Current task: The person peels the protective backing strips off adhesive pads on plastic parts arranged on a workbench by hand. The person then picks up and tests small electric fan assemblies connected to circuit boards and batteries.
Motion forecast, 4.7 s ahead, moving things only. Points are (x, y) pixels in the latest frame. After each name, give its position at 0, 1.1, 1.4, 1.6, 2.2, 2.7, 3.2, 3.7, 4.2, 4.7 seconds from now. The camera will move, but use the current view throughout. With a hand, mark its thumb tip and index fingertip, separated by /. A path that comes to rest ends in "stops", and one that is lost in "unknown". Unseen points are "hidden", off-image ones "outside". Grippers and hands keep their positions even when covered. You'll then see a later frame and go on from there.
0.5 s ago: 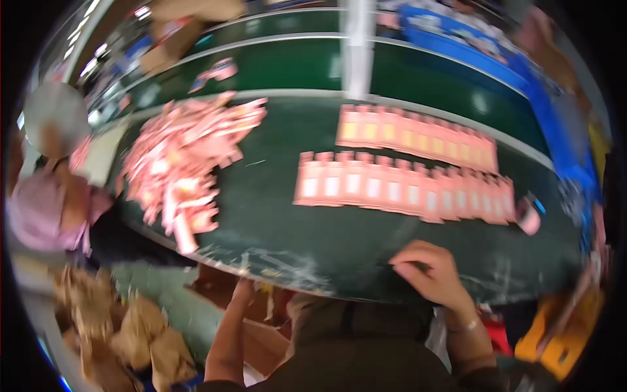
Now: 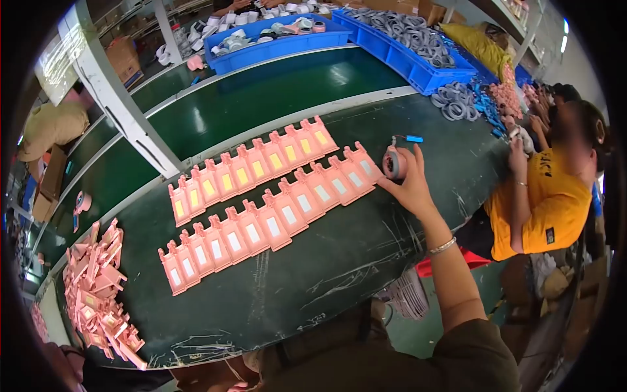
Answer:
pink mini fan assembly with circuit board and battery: (395, 164) (309, 288) (315, 284) (312, 290) (290, 388) (267, 304) (270, 291) (273, 288) (251, 282) (245, 286)
left hand: outside/(241, 385) (295, 310)/(284, 292) (301, 310)/(292, 291) (296, 315)/(289, 294) (286, 357)/(276, 344) (259, 324)/(251, 302) (258, 315)/(251, 291) (264, 316)/(256, 292) (263, 323)/(258, 294) (259, 328)/(257, 296)
right hand: (386, 178)/(403, 148) (356, 286)/(299, 247) (361, 287)/(309, 244) (359, 298)/(305, 248) outside/(305, 372) (338, 347)/(262, 275) (333, 332)/(265, 267) (341, 328)/(271, 260) (342, 305)/(274, 236) (341, 296)/(273, 236)

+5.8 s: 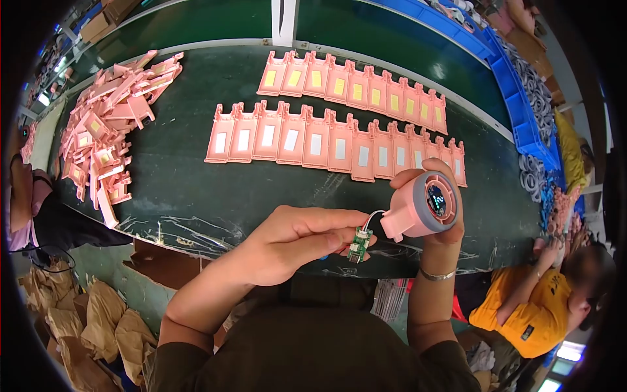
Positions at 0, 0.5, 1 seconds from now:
pink mini fan assembly with circuit board and battery: (424, 205) (422, 206) (413, 223)
left hand: (340, 237)/(366, 216) (339, 245)/(367, 217) (339, 234)/(349, 211)
right hand: (463, 241)/(416, 151) (456, 250)/(413, 160) (423, 278)/(412, 178)

